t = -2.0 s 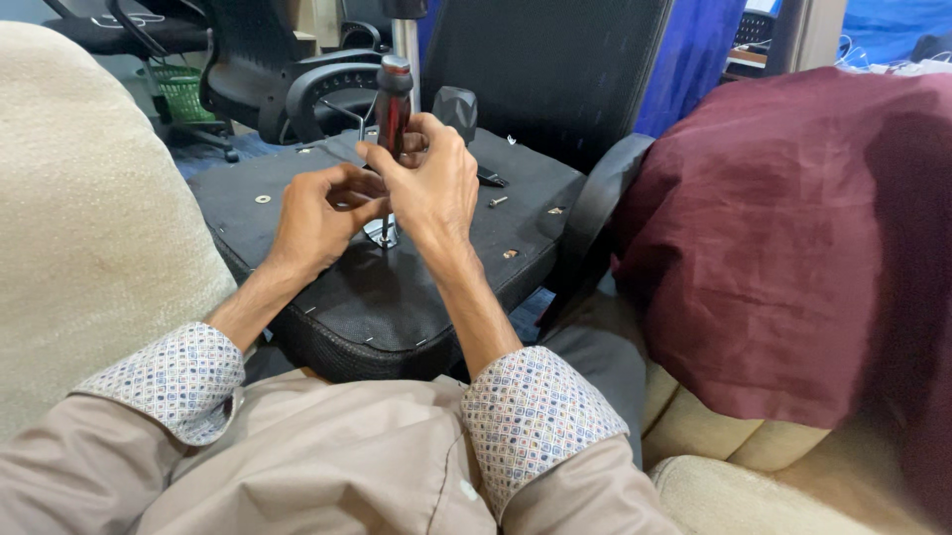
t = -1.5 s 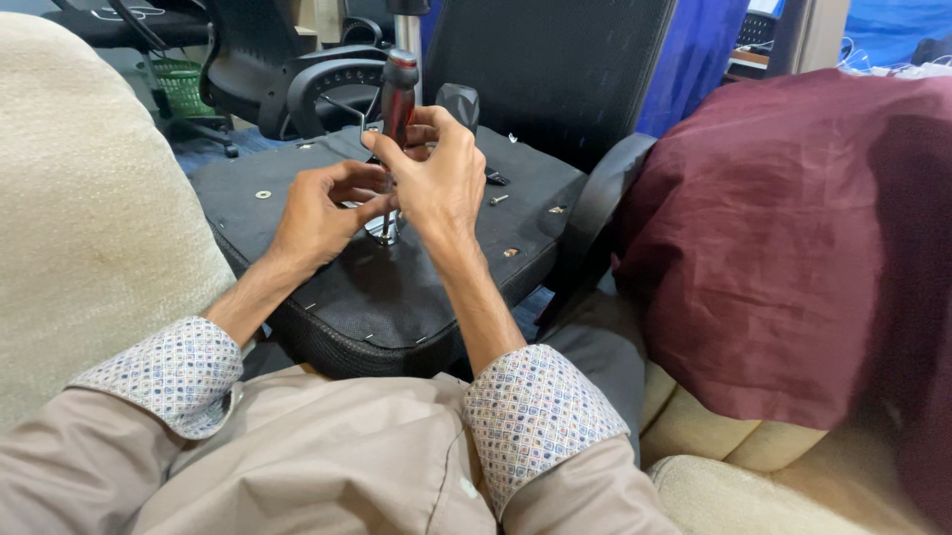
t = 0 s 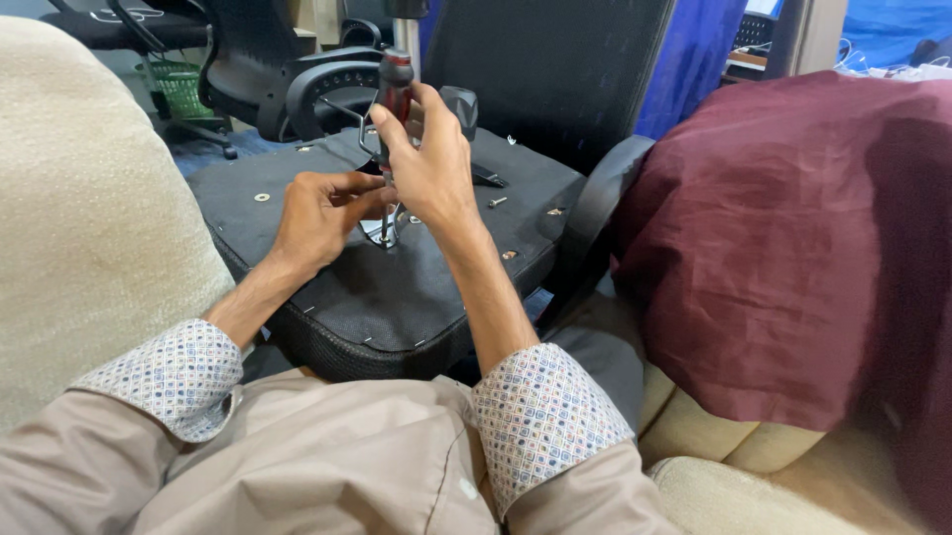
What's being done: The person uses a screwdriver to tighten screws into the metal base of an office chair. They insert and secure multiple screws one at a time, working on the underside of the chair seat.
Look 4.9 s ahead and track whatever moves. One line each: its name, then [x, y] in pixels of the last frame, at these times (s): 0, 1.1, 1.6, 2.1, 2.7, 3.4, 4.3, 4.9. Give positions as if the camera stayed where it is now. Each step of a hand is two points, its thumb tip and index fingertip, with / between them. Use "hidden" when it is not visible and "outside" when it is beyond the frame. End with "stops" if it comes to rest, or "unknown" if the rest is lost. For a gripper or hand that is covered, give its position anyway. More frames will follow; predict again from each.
red and black screwdriver: [391, 134] [384, 134] [472, 121] [564, 132] [541, 139] [557, 149] [571, 128] [567, 128]
small metal screw: [497, 201] [497, 201] [497, 201] [497, 201] [495, 218] [492, 237] [518, 251] [518, 252]
left hand: [385, 193]/[390, 184] [383, 195]/[394, 187] [409, 213]/[399, 169] [462, 231]/[466, 201] [499, 214]/[511, 204] [510, 220]/[510, 212] [518, 244]/[525, 233] [516, 248]/[522, 232]
right hand: [370, 103]/[400, 74] [361, 135]/[398, 113] [465, 99]/[514, 83] [550, 112]/[592, 85] [526, 134]/[565, 97] [543, 151]/[566, 129] [563, 126]/[602, 86] [554, 125]/[589, 87]

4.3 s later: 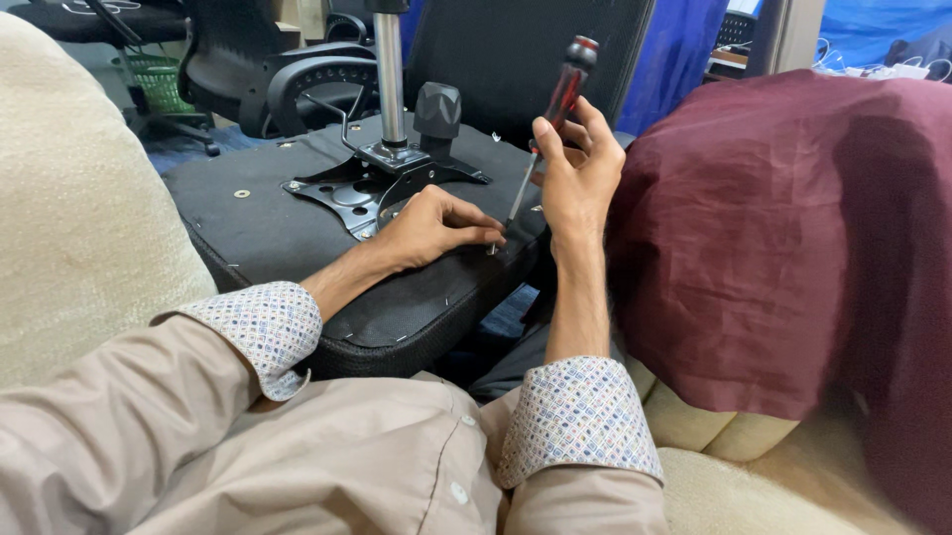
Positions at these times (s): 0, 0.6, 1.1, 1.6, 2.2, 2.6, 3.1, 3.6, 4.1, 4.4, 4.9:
red and black screwdriver: [546, 128] [541, 128] [528, 129] [532, 130] [527, 133] [526, 132] [535, 132] [521, 139] stops
left hand: [495, 237]/[502, 227] [494, 241]/[499, 227] [502, 229]/[502, 208] [504, 206]/[511, 203] [506, 213]/[510, 200] [507, 205]/[516, 201] [509, 213]/[511, 202] [510, 217]/[503, 193] [507, 213]/[513, 206] [512, 218]/[508, 204] [515, 221]/[508, 196]
right hand: [538, 126]/[574, 90] [530, 125]/[562, 90] [501, 130]/[531, 121] [526, 110]/[523, 99] [491, 125]/[519, 116] [518, 116]/[521, 98] [510, 114]/[518, 107] [502, 144]/[535, 122] [512, 135]/[524, 111] [498, 143]/[530, 131] [503, 148]/[534, 128]

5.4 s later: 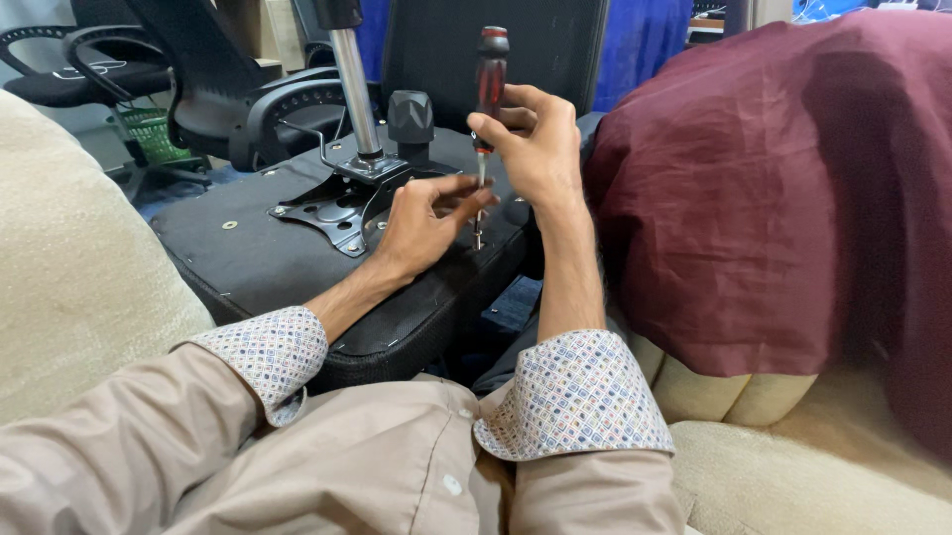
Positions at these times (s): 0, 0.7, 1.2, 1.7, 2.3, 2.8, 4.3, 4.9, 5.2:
left hand: [487, 200]/[488, 183] [488, 210]/[478, 195] [489, 210]/[487, 192] [487, 202]/[492, 187] [481, 198]/[470, 177] [484, 196]/[475, 174] [481, 207]/[471, 190] stops
right hand: [473, 120]/[494, 88] [464, 127]/[490, 119] [475, 124]/[502, 90] [477, 114]/[495, 88] [458, 127]/[487, 97] [465, 126]/[492, 92] [453, 132]/[484, 114] [457, 117]/[477, 98] [461, 131]/[493, 97]

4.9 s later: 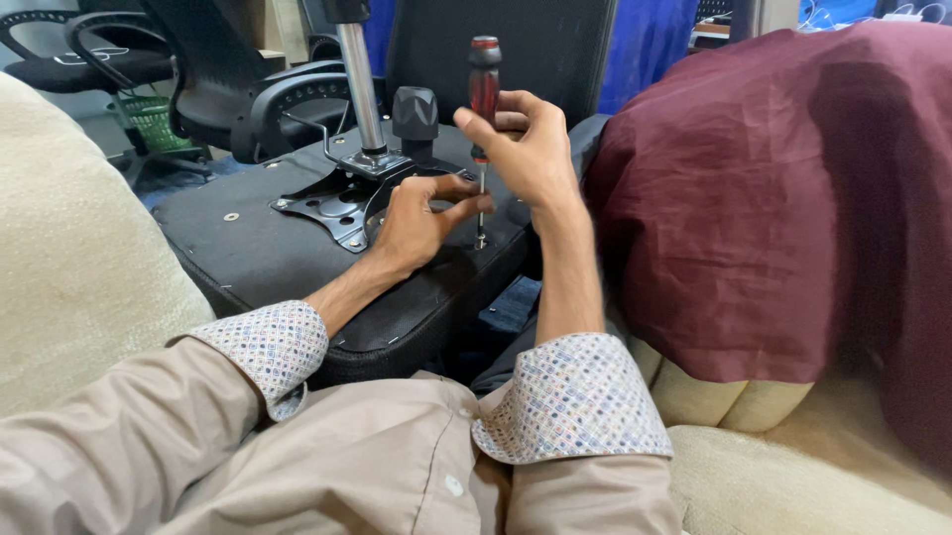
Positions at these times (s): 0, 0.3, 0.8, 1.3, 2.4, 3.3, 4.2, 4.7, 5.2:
right hand: [464, 119]/[484, 101] [468, 133]/[500, 100] [479, 130]/[512, 95] [465, 127]/[492, 110] [466, 126]/[498, 104] [466, 124]/[489, 92] [464, 111]/[472, 104] [449, 113]/[476, 95] [458, 112]/[477, 93]

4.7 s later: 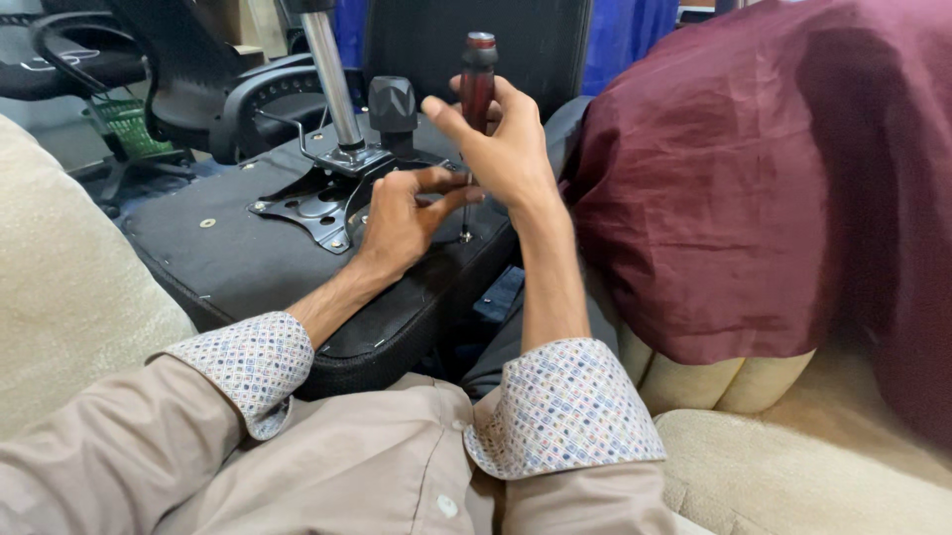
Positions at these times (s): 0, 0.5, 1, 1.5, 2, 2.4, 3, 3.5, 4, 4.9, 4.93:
red and black screwdriver: [473, 126] [465, 124] [472, 126] [472, 127] [461, 127] [451, 129] [470, 129] [465, 128] [460, 127] [470, 129] [470, 129]
right hand: [425, 103]/[454, 83] [436, 102]/[455, 81] [434, 96]/[456, 80] [437, 100]/[458, 94] [442, 99]/[460, 71] [435, 124]/[466, 108] [442, 95]/[460, 91] [444, 106]/[466, 88] [440, 101]/[458, 78] [451, 131]/[484, 107] [448, 129]/[483, 104]

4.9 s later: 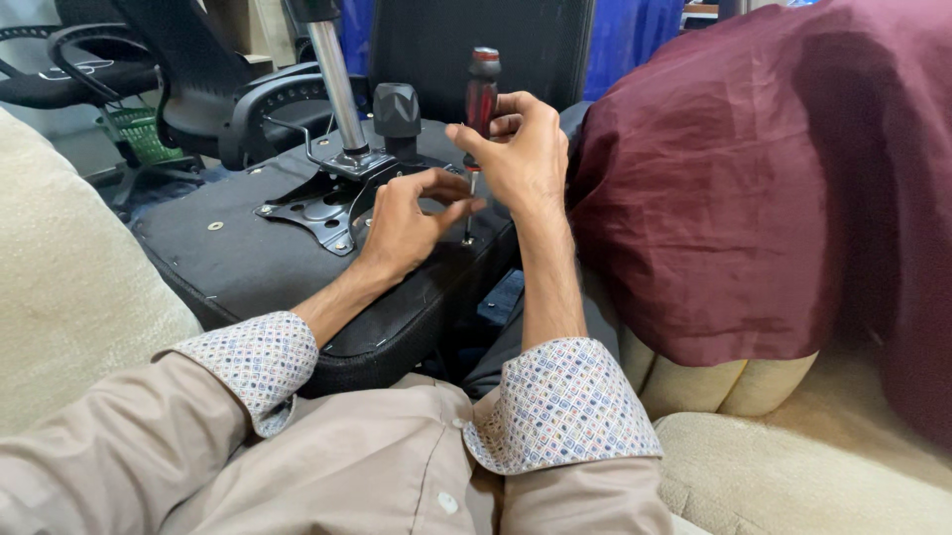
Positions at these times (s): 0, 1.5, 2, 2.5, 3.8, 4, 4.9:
left hand: [474, 206]/[469, 189] [475, 199]/[469, 174] [473, 201]/[471, 182] [469, 196]/[472, 184] [481, 160]/[465, 129] [476, 153]/[470, 138] [475, 159]/[479, 145]
right hand: [456, 134]/[490, 110] [450, 132]/[473, 102] [447, 124]/[473, 97] [446, 121]/[471, 88] [444, 118]/[481, 75] [449, 91]/[481, 54] [470, 108]/[483, 80]

